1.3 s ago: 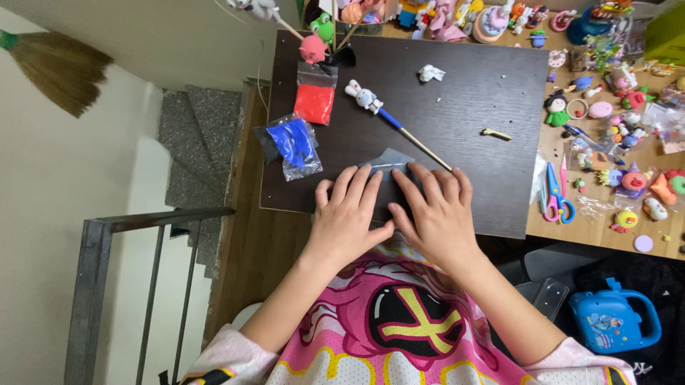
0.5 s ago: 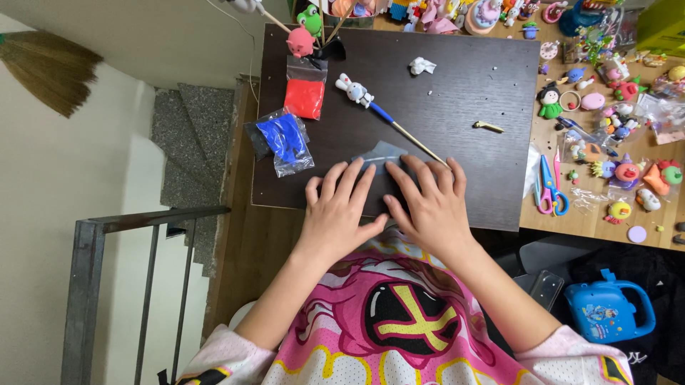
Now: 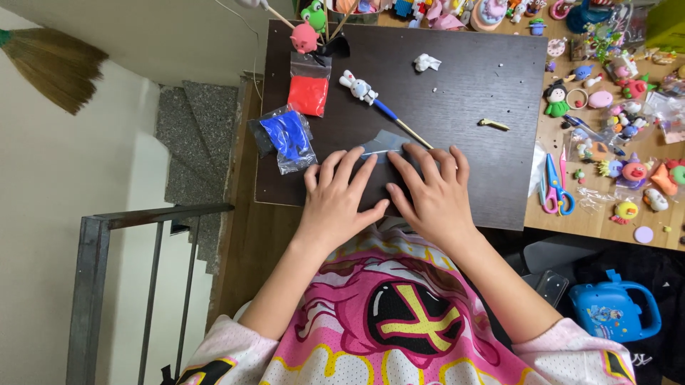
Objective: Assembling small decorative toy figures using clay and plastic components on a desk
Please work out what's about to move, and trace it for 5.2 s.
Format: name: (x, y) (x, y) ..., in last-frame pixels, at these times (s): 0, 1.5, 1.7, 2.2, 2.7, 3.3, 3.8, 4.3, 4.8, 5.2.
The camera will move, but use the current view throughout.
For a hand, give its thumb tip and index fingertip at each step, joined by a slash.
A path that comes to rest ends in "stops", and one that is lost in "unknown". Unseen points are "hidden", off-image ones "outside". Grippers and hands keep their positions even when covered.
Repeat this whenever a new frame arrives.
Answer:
white clay bunny on a stick with blue sleeve: (385, 109) (385, 109) (385, 109) (385, 109) (386, 113) (431, 161) (362, 188) (328, 187) (329, 183) (418, 153)
translucent blue plastic protractor piece: (383, 148) (387, 181) (386, 194) (369, 191) (351, 137) stops
thin white clay strip: (379, 153) (386, 172) (386, 172) (386, 172) (386, 172) (386, 172) (386, 172) (381, 173) (379, 173) (436, 158)
left hand: (382, 201)/(373, 157) (374, 195)/(381, 181) (382, 212)/(382, 194) (357, 190)/(351, 198) (333, 153)/(342, 138) (399, 214)/(406, 196) (380, 222)/(384, 211) (346, 220)/(353, 211) (347, 217)/(355, 208) (420, 202)/(438, 192)
right hand: (392, 184)/(392, 152) (409, 199)/(405, 192) (412, 203)/(410, 199) (416, 176)/(416, 168) (421, 148)/(421, 141) (417, 215)/(415, 206) (382, 232)/(379, 226) (385, 176)/(383, 165) (382, 174)/(385, 170) (447, 157)/(451, 153)

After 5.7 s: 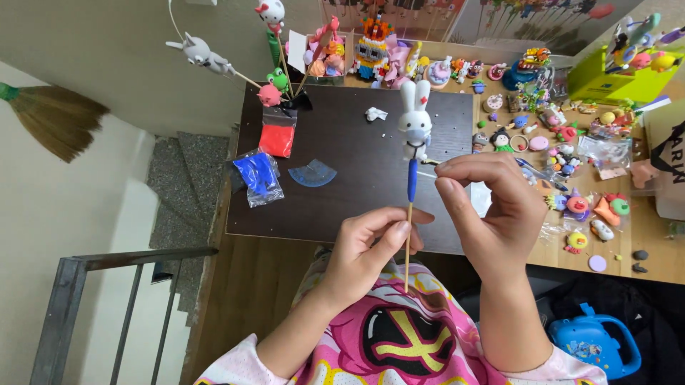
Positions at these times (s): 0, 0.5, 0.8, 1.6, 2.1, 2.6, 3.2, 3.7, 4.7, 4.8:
white clay bunny on a stick with blue sleeve: (412, 178) (405, 175) (402, 170) (405, 172) (413, 177) (424, 183) (429, 178) stops
thin white clay strip: (429, 175) (420, 169) (419, 162) (419, 161) (421, 168) (429, 173) (432, 169) (436, 169) (429, 176) (428, 176)
left hand: (408, 224)/(426, 221) (401, 220)/(420, 214) (396, 216)/(415, 209) (401, 216)/(420, 211) (404, 221)/(426, 215) (406, 224)/(430, 226) (408, 219)/(436, 225) stops
right hand: (439, 174)/(442, 173) (428, 166)/(433, 169) (433, 159)/(434, 160) (432, 161)/(431, 162) (435, 169)/(437, 167) (436, 178)/(434, 168) (437, 177)/(432, 168) (439, 175)/(432, 168) (436, 184)/(429, 176) (435, 185)/(429, 176)

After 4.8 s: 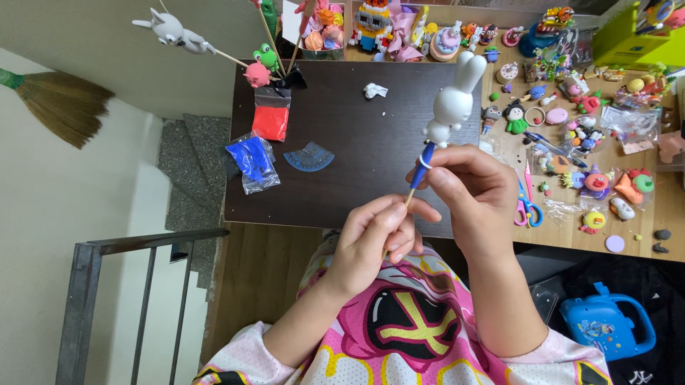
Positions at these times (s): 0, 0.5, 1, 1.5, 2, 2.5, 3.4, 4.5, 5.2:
white clay bunny on a stick with blue sleeve: (423, 165) (420, 161) (418, 158) (415, 156) (409, 156) (407, 161) (411, 151) (417, 136) (424, 158)
thin white clay strip: (425, 163) (421, 160) (418, 159) (413, 160) (407, 164) (406, 170) (408, 163) (414, 143) (423, 161)
left hand: (403, 209)/(435, 217) (401, 204)/(436, 211) (405, 200)/(436, 207) (400, 196)/(435, 207) (391, 195)/(432, 214) (391, 200)/(432, 230) (399, 182)/(385, 218) (409, 169)/(398, 204) (418, 187)/(406, 225)
right hand: (433, 172)/(426, 163) (427, 171)/(421, 165) (426, 166)/(417, 161) (421, 166)/(415, 161) (418, 170)/(411, 166) (410, 178)/(405, 173) (412, 173)/(403, 167) (412, 153)/(401, 153) (435, 153)/(415, 142)

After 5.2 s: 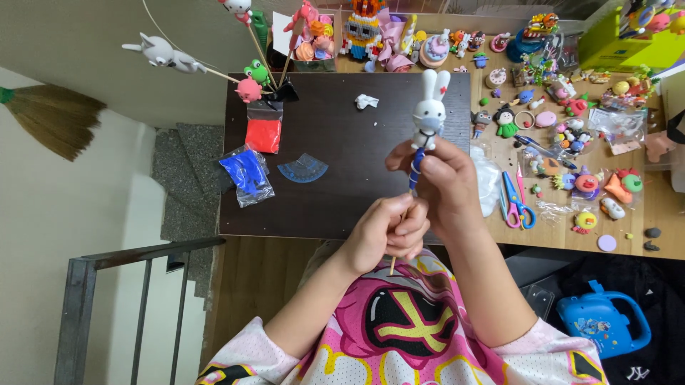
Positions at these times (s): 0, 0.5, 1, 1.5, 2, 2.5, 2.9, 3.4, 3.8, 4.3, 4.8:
white clay bunny on a stick with blue sleeve: (416, 166) (407, 159) (406, 159) (397, 160) (424, 155) (494, 166) (463, 162) (419, 156) (337, 146) (341, 155) (344, 165)
thin white clay strip: (415, 169) (406, 160) (405, 160) (396, 164) (424, 155) (493, 167) (462, 163) (418, 157) (336, 148) (341, 156) (344, 168)
left hand: (411, 195)/(401, 233) (408, 185)/(412, 220) (403, 187)/(410, 221) (394, 183)/(386, 224) (413, 191)/(426, 211) (457, 203)/(467, 196) (453, 193)/(457, 190) (378, 158)/(415, 151) (310, 144)/(343, 146) (229, 125)/(318, 127) (233, 123)/(332, 151)
right hand: (427, 161)/(406, 150) (406, 217)/(417, 148) (400, 216)/(418, 150) (421, 166)/(386, 155) (422, 166)/(409, 168) (475, 178)/(466, 168) (466, 202)/(456, 183) (376, 221)/(366, 210) (313, 216)/(304, 210) (315, 219)/(319, 211) (320, 223)/(328, 221)

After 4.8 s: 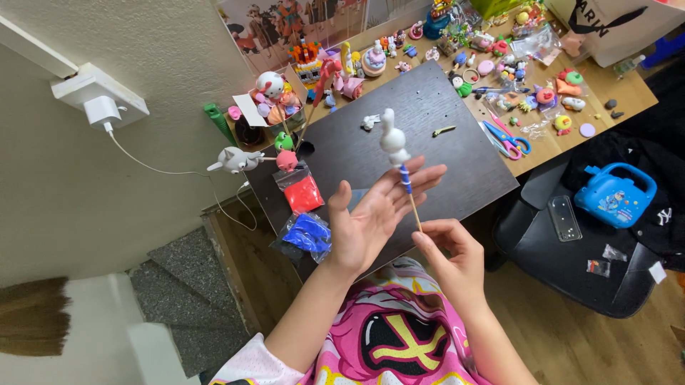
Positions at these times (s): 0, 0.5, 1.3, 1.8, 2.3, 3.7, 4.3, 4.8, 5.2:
white clay bunny on a stick with blue sleeve: (405, 178) (398, 180) (407, 178) (391, 183) (406, 167) (389, 120) (422, 101) (425, 110) (403, 120)
thin white clay strip: (406, 180) (399, 180) (407, 179) (391, 184) (407, 168) (390, 122) (423, 103) (426, 111) (403, 121)
left hand: (347, 181)/(423, 162) (362, 195)/(416, 152) (366, 189)/(424, 154) (358, 186)/(416, 147) (367, 183)/(408, 150) (379, 129)/(377, 113) (423, 87)/(417, 84) (422, 100)/(422, 92) (401, 109)/(397, 103)
right hand: (416, 236)/(419, 231) (407, 235)/(416, 225) (408, 229)/(416, 222) (394, 233)/(410, 228) (411, 218)/(409, 214) (417, 182)/(401, 178) (455, 149)/(439, 152) (457, 169)/(441, 175) (439, 180)/(422, 187)

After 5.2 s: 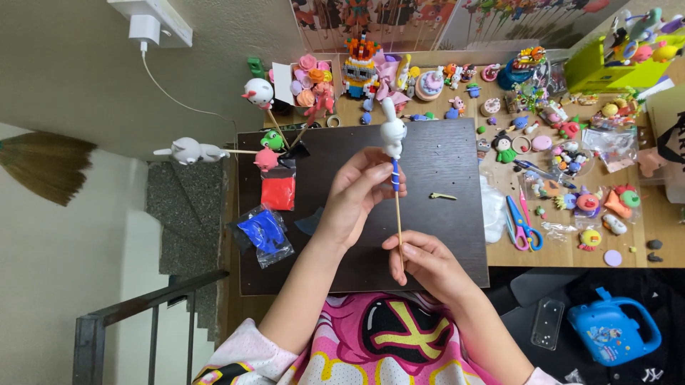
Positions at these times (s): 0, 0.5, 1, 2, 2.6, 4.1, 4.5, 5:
white clay bunny on a stick with blue sleeve: (395, 174) (393, 169) (399, 165) (388, 167) (383, 170) (340, 190) (425, 110) (391, 112)
thin white clay strip: (395, 175) (393, 170) (399, 167) (388, 168) (384, 171) (339, 192) (425, 110) (391, 112)
left hand: (390, 167)/(393, 158) (390, 178)/(394, 161) (399, 186)/(391, 166) (383, 174)/(398, 167) (380, 172)/(397, 162) (327, 217)/(333, 214) (307, 215)/(305, 200) (294, 200)/(294, 192)
right hand: (405, 247)/(386, 244) (397, 243)/(376, 241) (402, 243)/(388, 236) (395, 240)/(387, 228) (392, 242)/(383, 231) (330, 215)/(334, 202) (392, 137)/(392, 139) (361, 134)/(357, 133)

